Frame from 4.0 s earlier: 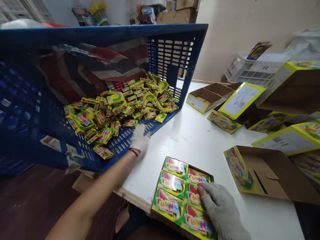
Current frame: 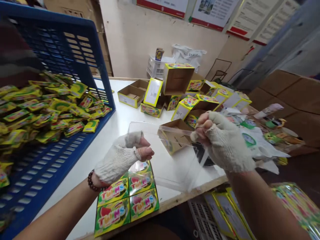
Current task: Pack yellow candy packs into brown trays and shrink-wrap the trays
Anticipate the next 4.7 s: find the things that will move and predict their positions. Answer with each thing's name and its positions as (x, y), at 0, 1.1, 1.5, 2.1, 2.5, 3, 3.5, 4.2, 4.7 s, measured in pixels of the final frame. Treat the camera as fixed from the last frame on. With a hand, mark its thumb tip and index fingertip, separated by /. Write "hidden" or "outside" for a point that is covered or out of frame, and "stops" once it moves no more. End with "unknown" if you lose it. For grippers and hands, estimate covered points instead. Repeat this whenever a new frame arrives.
clear plastic lid: (167, 155) (143, 154) (144, 156) (145, 157) (146, 158) (147, 160) stops
second clear plastic lid: (169, 156) (143, 154) (144, 157) (146, 157) (146, 158) (148, 160) stops
left hand: (152, 149)/(147, 143) (136, 159)/(141, 147) (138, 159)/(142, 149) (140, 160)/(143, 151) (144, 159)/(146, 152) (147, 161)/(148, 154) (147, 162)/(147, 154) (145, 159)/(147, 155) (145, 159)/(146, 153)

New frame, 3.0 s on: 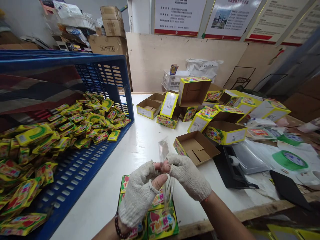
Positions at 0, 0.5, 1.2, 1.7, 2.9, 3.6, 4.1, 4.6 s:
clear plastic lid: (166, 171) (165, 172) (165, 173) (165, 172) (167, 174) (170, 161) (162, 155) (142, 192)
second clear plastic lid: (167, 171) (167, 172) (166, 173) (167, 172) (169, 174) (177, 155) (198, 159) (254, 156)
left hand: (167, 173)/(167, 166) (167, 173)/(166, 166) (165, 171)/(166, 166) (164, 170)/(165, 165) (167, 174)/(166, 159) (170, 164)/(166, 154) (156, 148)/(154, 145) (124, 193)/(125, 193)
right hand: (162, 166)/(164, 171) (162, 165)/(166, 173) (161, 165)/(166, 173) (161, 164)/(163, 171) (163, 159)/(163, 167) (170, 162)/(170, 163) (209, 145)/(210, 151) (233, 158)/(234, 156)

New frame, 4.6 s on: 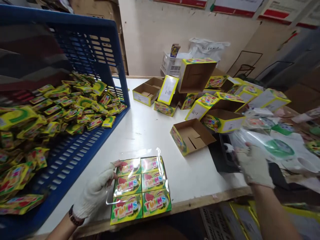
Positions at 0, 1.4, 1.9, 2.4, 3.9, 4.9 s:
tray filled with yellow candy packs: (141, 189) (141, 189) (144, 187) (149, 191) (147, 192) (146, 188)
clear plastic lid: (138, 177) (141, 187) (141, 186) (142, 185) (140, 185) (141, 182)
left hand: (119, 178)/(120, 179) (122, 164)/(125, 164) (162, 175)/(166, 164) (170, 190)/(168, 169) (170, 193)/(166, 168) (161, 196)/(170, 183)
right hand: (229, 146)/(229, 144) (158, 160)/(155, 162) (165, 182)/(160, 165) (170, 208)/(171, 196) (236, 181)/(239, 188) (165, 186)/(168, 183)

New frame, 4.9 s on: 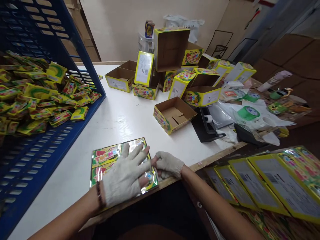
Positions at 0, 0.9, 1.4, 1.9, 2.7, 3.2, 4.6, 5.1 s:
tray filled with yellow candy packs: (124, 170) (131, 143) (131, 143) (131, 143) (132, 145) (132, 145) (136, 143) (136, 141)
clear plastic lid: (124, 168) (131, 141) (131, 142) (132, 141) (131, 144) (131, 144) (136, 141) (136, 139)
left hand: (146, 176)/(154, 161) (138, 165)/(144, 160) (146, 154)/(149, 154) (135, 166)/(139, 169) (138, 176)/(141, 164) (137, 166)/(137, 168) (129, 171)/(130, 172) (133, 169)/(132, 172)
right hand: (151, 166)/(155, 163) (220, 131)/(219, 133) (222, 138)/(225, 141) (217, 141)/(219, 146) (138, 165)/(141, 175) (148, 149)/(150, 160) (227, 128)/(222, 130) (228, 138)/(224, 140)

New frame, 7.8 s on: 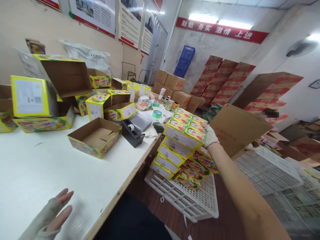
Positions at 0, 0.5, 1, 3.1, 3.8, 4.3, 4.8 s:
tray filled with yellow candy packs: (186, 131) (186, 137) hidden hidden hidden hidden hidden
open brown cardboard tray: (95, 137) (95, 137) (46, 209) (16, 239) stops
right hand: (198, 126)/(193, 124) (139, 129)/(134, 125) outside unknown

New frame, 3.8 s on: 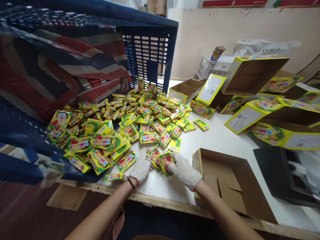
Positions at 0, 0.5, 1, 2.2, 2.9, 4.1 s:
stack of yellow candy packs: (166, 161) (167, 168) hidden (165, 185) (178, 175) (193, 183)
left hand: (152, 154)/(154, 155) (148, 144)/(147, 140) (157, 163)/(160, 160) (162, 158)/(158, 156) (161, 153)/(163, 150) (192, 202)/(194, 203)

